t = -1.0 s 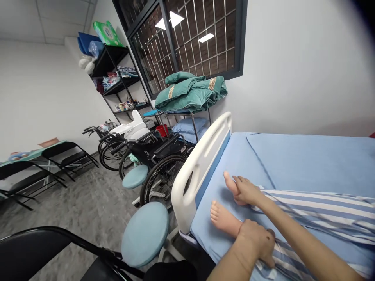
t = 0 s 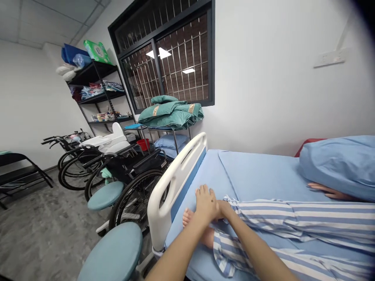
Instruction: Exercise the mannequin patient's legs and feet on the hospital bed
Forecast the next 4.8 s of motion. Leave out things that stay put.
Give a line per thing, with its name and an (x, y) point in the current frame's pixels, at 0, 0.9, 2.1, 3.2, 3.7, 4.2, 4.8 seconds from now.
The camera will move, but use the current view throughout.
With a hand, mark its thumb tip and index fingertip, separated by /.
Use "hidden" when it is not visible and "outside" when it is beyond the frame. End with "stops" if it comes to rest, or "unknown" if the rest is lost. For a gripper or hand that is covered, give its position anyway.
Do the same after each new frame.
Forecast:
mannequin's right foot: (214, 205) (208, 209) (208, 210) (210, 210) stops
left hand: (217, 203)/(212, 192) (201, 197)/(200, 197) (200, 198)/(200, 198) (207, 198)/(204, 194) (206, 200)/(202, 194) (204, 200)/(203, 201) (207, 200)/(204, 202)

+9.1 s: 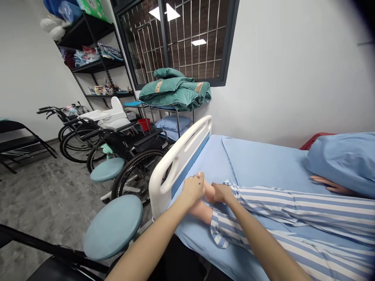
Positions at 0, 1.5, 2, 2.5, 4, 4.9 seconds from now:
left hand: (202, 185)/(202, 174) (192, 189)/(191, 189) (192, 192)/(188, 189) (193, 191)/(191, 193) (199, 195)/(197, 195) (193, 192)/(192, 192)
right hand: (213, 202)/(214, 190) (201, 222)/(201, 206) (200, 223)/(200, 205) (200, 222)/(202, 208) (200, 222)/(198, 203) (200, 223)/(201, 205)

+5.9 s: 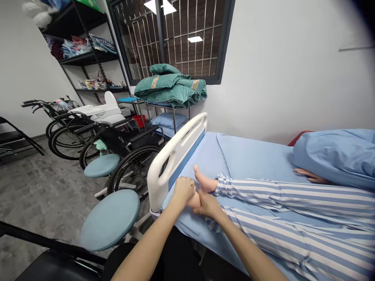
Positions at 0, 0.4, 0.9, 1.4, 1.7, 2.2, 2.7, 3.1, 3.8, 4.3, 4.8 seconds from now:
left hand: (193, 185)/(190, 186) (192, 185)/(190, 184) (188, 185)/(188, 181) (187, 184)/(184, 183) (187, 185)/(183, 186) (187, 186)/(182, 182) (190, 180)/(189, 182) stops
right hand: (196, 212)/(197, 196) (196, 212)/(198, 196) (196, 212)/(198, 197) (196, 211)/(198, 198) (196, 211)/(198, 198) (196, 211)/(199, 198) (196, 211)/(198, 197) (196, 211)/(198, 197) (206, 189)/(206, 186) (203, 189)/(204, 181) (206, 190)/(203, 187)

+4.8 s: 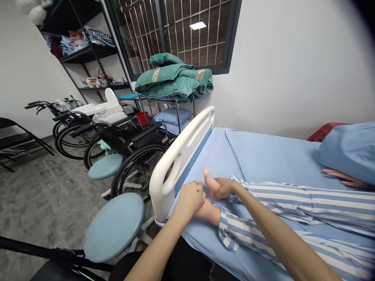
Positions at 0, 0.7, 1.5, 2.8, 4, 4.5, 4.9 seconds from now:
left hand: (201, 191)/(200, 190) (211, 185)/(208, 179) (215, 188)/(211, 171) (214, 192)/(211, 189) (206, 178)/(205, 181) (204, 183)/(206, 188) (206, 175)/(201, 175)
right hand: (218, 198)/(214, 194) (217, 197)/(215, 191) (216, 197)/(215, 189) (216, 194)/(214, 189) (215, 195)/(213, 187) stops

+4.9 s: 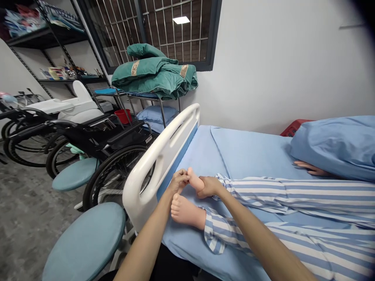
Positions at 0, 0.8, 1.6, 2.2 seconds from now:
left hand: (190, 177)/(185, 178) (195, 183)/(186, 183) (176, 197)/(183, 202) (175, 197)/(182, 202)

